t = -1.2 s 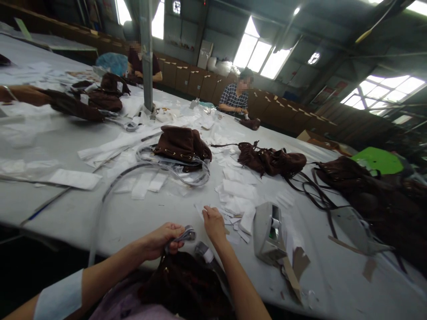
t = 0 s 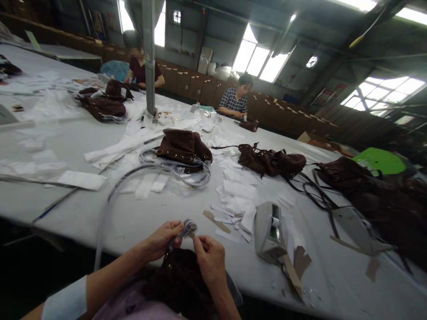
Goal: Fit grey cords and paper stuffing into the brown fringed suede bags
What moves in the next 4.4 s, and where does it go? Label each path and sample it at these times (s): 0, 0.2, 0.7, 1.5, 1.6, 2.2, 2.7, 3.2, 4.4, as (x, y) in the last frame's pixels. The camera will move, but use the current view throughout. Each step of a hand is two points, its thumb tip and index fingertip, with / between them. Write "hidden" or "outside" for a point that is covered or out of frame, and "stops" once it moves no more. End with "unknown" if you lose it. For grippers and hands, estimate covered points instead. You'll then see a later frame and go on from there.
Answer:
small bundled grey cord: (188, 228) (189, 228) (192, 232) (194, 235) (194, 235) (190, 252) (188, 259) (191, 257) hidden
narrow white and tan paper strip: (193, 235) (193, 234) (189, 230) (187, 228) (186, 228) (189, 235) (192, 239) hidden (192, 234)
left hand: (187, 224)/(189, 231) (188, 225)/(190, 232) (190, 230)/(188, 221) (193, 234)/(191, 240) (193, 234)/(190, 240) (196, 245)/(190, 249) (199, 249)/(193, 253) (201, 243)/(198, 250) (194, 251)/(193, 254)
right hand: (195, 237)/(192, 244) (194, 237)/(192, 244) (195, 243)/(194, 234) (194, 242)/(192, 243) (193, 245)/(194, 243) (199, 248)/(193, 245) (201, 249)/(200, 247) (205, 255)/(199, 244) (199, 252)/(194, 241)

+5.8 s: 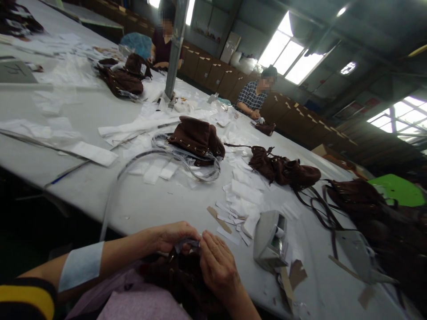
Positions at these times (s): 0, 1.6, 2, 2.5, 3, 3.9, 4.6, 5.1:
small bundled grey cord: (190, 244) (203, 236) (204, 235) (202, 235) (204, 235) (205, 225) (201, 230) (201, 221)
narrow white and tan paper strip: hidden (198, 234) (200, 234) (198, 236) (200, 236) (200, 226) (196, 231) (195, 222)
left hand: (199, 238)/(194, 242) (200, 234)/(195, 244) (203, 235)/(199, 240) (202, 240)/(198, 242) (203, 231)/(199, 242) (203, 226)/(203, 228) (198, 232)/(200, 236) (195, 227)/(197, 225)
right hand: (205, 253)/(197, 239) (279, 271)/(272, 279) (226, 259)/(222, 262) (203, 240)/(199, 249) (202, 235)/(202, 244) (202, 237)/(201, 224) (193, 248)/(192, 234) (198, 238)/(194, 225)

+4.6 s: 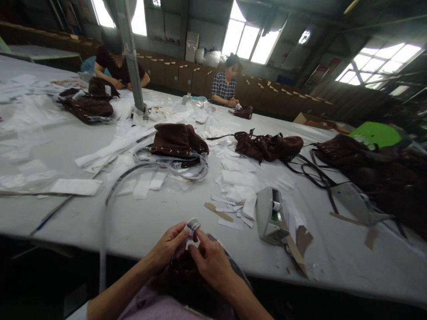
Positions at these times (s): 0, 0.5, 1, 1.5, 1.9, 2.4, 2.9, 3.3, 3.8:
brown fringed suede bag: (188, 283) (188, 283) (196, 274) (195, 245) (191, 241) (188, 243) (189, 248) (191, 250) (185, 251)
small bundled grey cord: (192, 226) (191, 217) (166, 216) (180, 194) (158, 192) stops
coiled grey cord: hidden hidden (210, 240) (217, 197) (197, 199) stops
narrow white and tan paper strip: (190, 229) (188, 221) (164, 218) hidden hidden hidden hidden hidden hidden
left hand: (191, 229)/(196, 233) (188, 225)/(192, 223) (167, 224)/(170, 218) (171, 197)/(170, 195) (171, 197)/(162, 188) (201, 213)/(199, 224) (200, 225)/(195, 232) (199, 237)/(195, 245) (193, 226)/(197, 231)
right hand: (191, 246)/(188, 233) (193, 234)/(188, 224) (240, 278)/(240, 271) (233, 205)/(232, 210) (210, 208)/(209, 217) (203, 220)/(200, 229) (206, 208)/(205, 217) (205, 208)/(205, 219) (206, 213)/(205, 227)

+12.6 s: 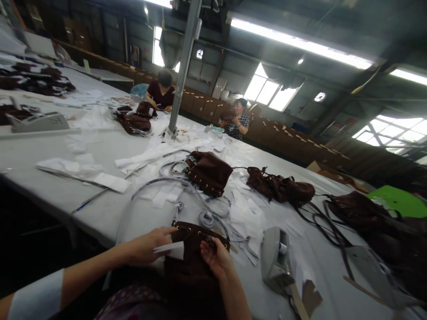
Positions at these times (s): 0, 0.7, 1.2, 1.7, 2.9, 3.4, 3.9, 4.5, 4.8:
brown fringed suede bag: (192, 264) (196, 278) (195, 277) (204, 261) (197, 280) (189, 282) (180, 284) (190, 282) (189, 281)
white tissue paper sheet: (170, 250) (190, 254) (197, 233) hidden (196, 268) (193, 268) (190, 268) (200, 267) (199, 269)
left hand: (170, 248)/(170, 250) (190, 255)/(192, 249) (199, 229)/(196, 228) unknown
right hand: (211, 237)/(208, 239) (213, 244)/(214, 249) (213, 250)/(212, 253) (209, 255)/(208, 258) (216, 249)/(213, 253) unknown

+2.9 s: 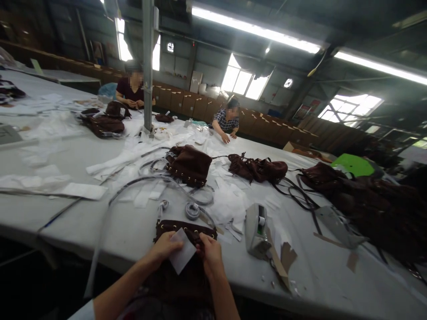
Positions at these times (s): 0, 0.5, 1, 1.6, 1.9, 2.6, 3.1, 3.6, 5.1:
brown fringed suede bag: (183, 262) (176, 266) (168, 270) (177, 266) (176, 265) (177, 264) (176, 265) (173, 266) (170, 267)
white tissue paper sheet: (181, 252) (179, 253) (176, 254) (186, 250) (185, 252) (182, 247) (181, 246) (174, 245) (167, 248)

